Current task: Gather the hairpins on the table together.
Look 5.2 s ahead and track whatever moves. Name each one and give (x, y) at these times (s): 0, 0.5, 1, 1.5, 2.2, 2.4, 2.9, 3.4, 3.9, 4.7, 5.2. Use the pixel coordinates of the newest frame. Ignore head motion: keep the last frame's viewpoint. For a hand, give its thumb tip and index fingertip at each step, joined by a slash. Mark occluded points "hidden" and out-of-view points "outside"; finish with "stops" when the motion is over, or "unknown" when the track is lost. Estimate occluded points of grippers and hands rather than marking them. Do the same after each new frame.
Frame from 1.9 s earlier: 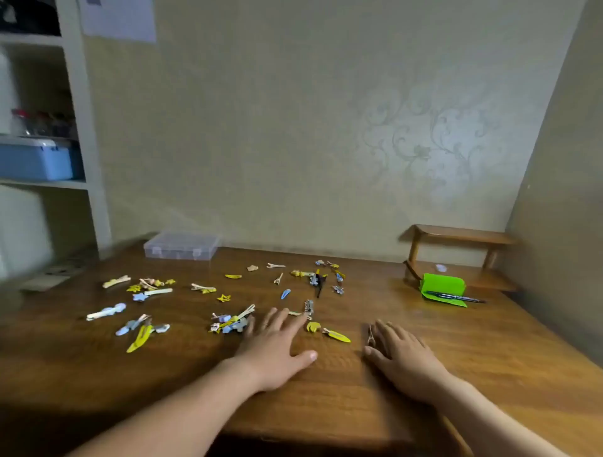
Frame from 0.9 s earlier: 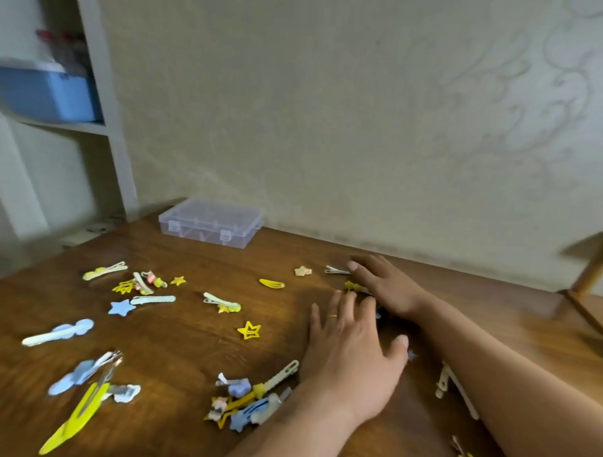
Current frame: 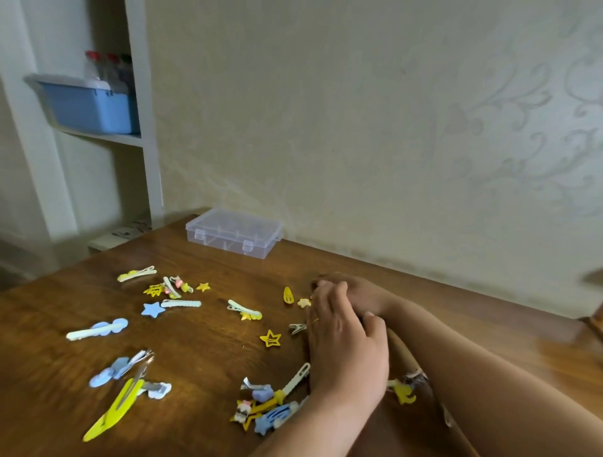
pile of colorful hairpins: (316, 325) (360, 377) (306, 385) (313, 361) (289, 361) (289, 361) (271, 368) (263, 356) (263, 356) (277, 373) (286, 368)
small yellow ornament hair clip: (403, 391) (403, 391) (386, 380) (369, 371) hidden hidden hidden hidden hidden hidden hidden
yellow leaf-shaped hair clip: outside outside (384, 456) (341, 390) (335, 377) hidden hidden hidden hidden (331, 389) (333, 402)
long black hair clip: (478, 396) (478, 396) (478, 396) (478, 396) (478, 396) hidden hidden hidden hidden hidden (297, 433)
left hand: (366, 311)/(347, 279) (361, 360)/(338, 319) outside/(365, 370) (355, 407)/(303, 322) (185, 278)/(167, 268) (147, 265)/(128, 256) (277, 309)/(286, 304) (231, 272)/(232, 261) (182, 355)/(180, 298) (288, 305)/(302, 302) (302, 425)/(279, 310)
right hand: (328, 295)/(324, 294) (471, 367)/(456, 347) (363, 325)/(369, 312) (287, 282)/(289, 282) (331, 328)/(352, 319) (309, 322)/(339, 307) (287, 308)/(294, 303) (295, 303)/(296, 304) (286, 309)/(294, 297) (301, 304)/(297, 307) (292, 312)/(289, 319)

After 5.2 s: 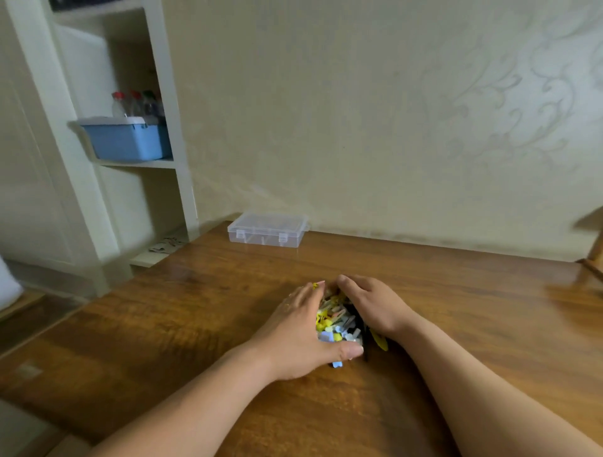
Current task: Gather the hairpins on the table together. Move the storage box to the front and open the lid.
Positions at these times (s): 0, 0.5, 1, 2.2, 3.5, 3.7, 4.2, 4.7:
clear plastic storage box: (268, 229) (268, 229) (268, 229) (268, 229) (268, 231) (275, 232) (384, 262) (386, 265)
pile of colorful hairpins: (337, 322) (334, 333) (337, 328) (365, 337) stops
yellow leaf-shaped hair clip: (380, 340) (380, 341) (380, 343) (422, 369) hidden hidden (425, 366) (425, 366)
long black hair clip: (365, 341) (367, 351) (370, 346) (409, 376) hidden hidden (413, 363) (413, 363)
left hand: (363, 346)/(327, 276) (342, 278)/(340, 271) (355, 336)/(330, 276) (408, 368)/(366, 290) (238, 227)/(222, 215) (247, 233)/(234, 219) (350, 271)/(347, 261) (357, 271)/(345, 261)
right hand: (338, 276)/(333, 286) (350, 292)/(354, 282) (341, 276)/(338, 280) (385, 294)/(373, 302) (298, 240)/(294, 220) (306, 240)/(302, 225) (434, 266)/(431, 261) (424, 283)/(437, 266)

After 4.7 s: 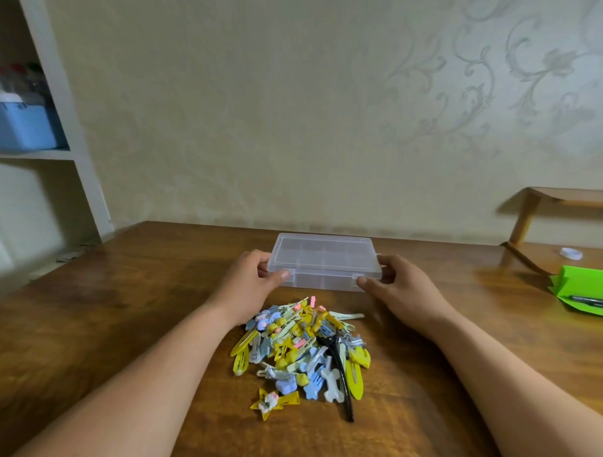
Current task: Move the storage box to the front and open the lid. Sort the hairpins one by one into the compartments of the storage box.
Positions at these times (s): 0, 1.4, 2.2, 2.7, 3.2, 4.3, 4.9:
clear plastic storage box: (324, 261) (345, 260) (405, 291) (393, 285) stops
small yellow ornament hair clip: (360, 356) (360, 356) (360, 356) (360, 356) (357, 354) (353, 270) (349, 283)
left hand: (287, 271)/(276, 260) (294, 273)/(304, 275) (294, 261)/(303, 248) (296, 267)/(302, 257) (288, 278)/(298, 270) (270, 265)/(279, 269) (272, 267)/(282, 272)
right hand: (358, 279)/(373, 259) (379, 200)/(380, 216) (427, 219)/(423, 229) (409, 264)/(403, 263) (354, 361)/(350, 336) (355, 268)/(360, 268) (355, 324)/(350, 320)

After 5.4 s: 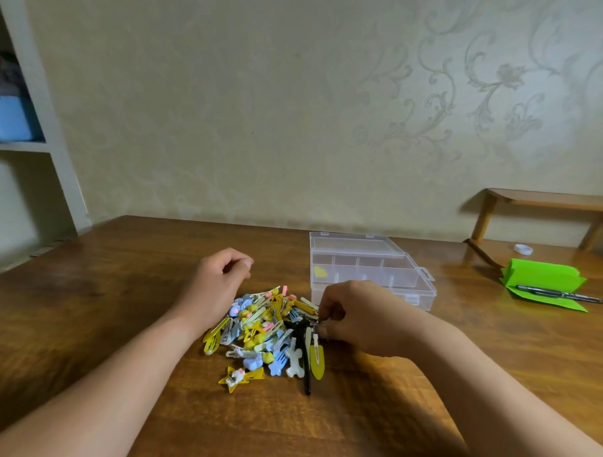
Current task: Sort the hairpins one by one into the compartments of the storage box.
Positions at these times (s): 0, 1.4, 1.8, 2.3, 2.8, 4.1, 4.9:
small blue hair clip: (320, 329) (323, 264) (329, 274) stops
small gray flower hair clip: hidden hidden hidden hidden (299, 323) (307, 316) (319, 287)
left hand: (247, 260)/(257, 263) (251, 260)/(259, 269) (252, 260)/(259, 270) (252, 261)/(258, 274) stops
right hand: (316, 328)/(320, 318) (320, 263)/(329, 266) (329, 248)/(331, 256) (314, 303)/(308, 301) (314, 300)/(316, 306) (316, 311)/(302, 300) (314, 285)/(318, 288)

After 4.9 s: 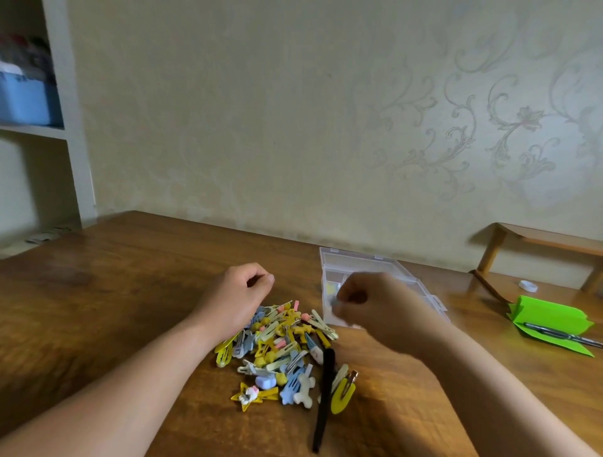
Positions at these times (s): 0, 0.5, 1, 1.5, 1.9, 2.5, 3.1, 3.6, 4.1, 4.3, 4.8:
small gray flower hair clip: (337, 306) (333, 275) (341, 292) hidden hidden hidden hidden hidden hidden hidden hidden
pink-tipped hair clip: (318, 324) (318, 324) (318, 324) (318, 324) (318, 325) (354, 271) (352, 278) (349, 286) stops
narrow yellow hair clip: (323, 339) (323, 339) (323, 339) (323, 339) (323, 339) (323, 339) (323, 339) (323, 339) (323, 339) (318, 341) (357, 290)
right hand: (332, 304)/(336, 307) (329, 278)/(338, 278) (342, 276)/(345, 283) (349, 291)/(345, 296) (332, 325)/(330, 328) (361, 285)/(359, 292) (355, 283)/(363, 290) (353, 268)/(359, 276) (336, 323)/(333, 329) (317, 336)/(327, 339) (357, 291)/(362, 300)

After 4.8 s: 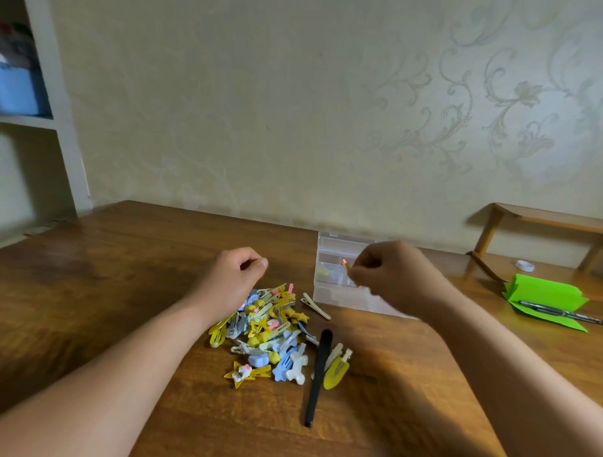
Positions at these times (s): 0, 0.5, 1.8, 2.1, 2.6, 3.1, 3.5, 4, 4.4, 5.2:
narrow yellow hair clip: (350, 270) (344, 266) (352, 282) (352, 282) (352, 282) (352, 282) (352, 282) (352, 282) hidden hidden
pale green hair clip: hidden hidden (328, 357) (336, 348) (377, 239) (361, 271) hidden hidden hidden hidden
yellow leaf-shaped hair clip: (336, 371) (336, 371) (336, 371) (336, 371) (336, 371) (336, 371) (336, 371) (347, 369) (337, 318) (332, 257)
left hand: (264, 259)/(269, 271) (264, 256)/(267, 270) (259, 259)/(267, 269) (259, 259)/(266, 269) (258, 257)/(267, 266) (258, 255)/(267, 266) (258, 255)/(266, 266) (268, 261)/(274, 265) (289, 271)/(294, 269) (320, 266)/(297, 281)
right hand: (350, 271)/(354, 280) (347, 267)/(356, 271) (333, 341)/(328, 338) (349, 343)/(345, 337) (382, 252)/(382, 254) (362, 269)/(374, 273) (367, 241)/(372, 254) (348, 359)/(344, 346) (347, 326)/(357, 326) (335, 257)/(346, 263)

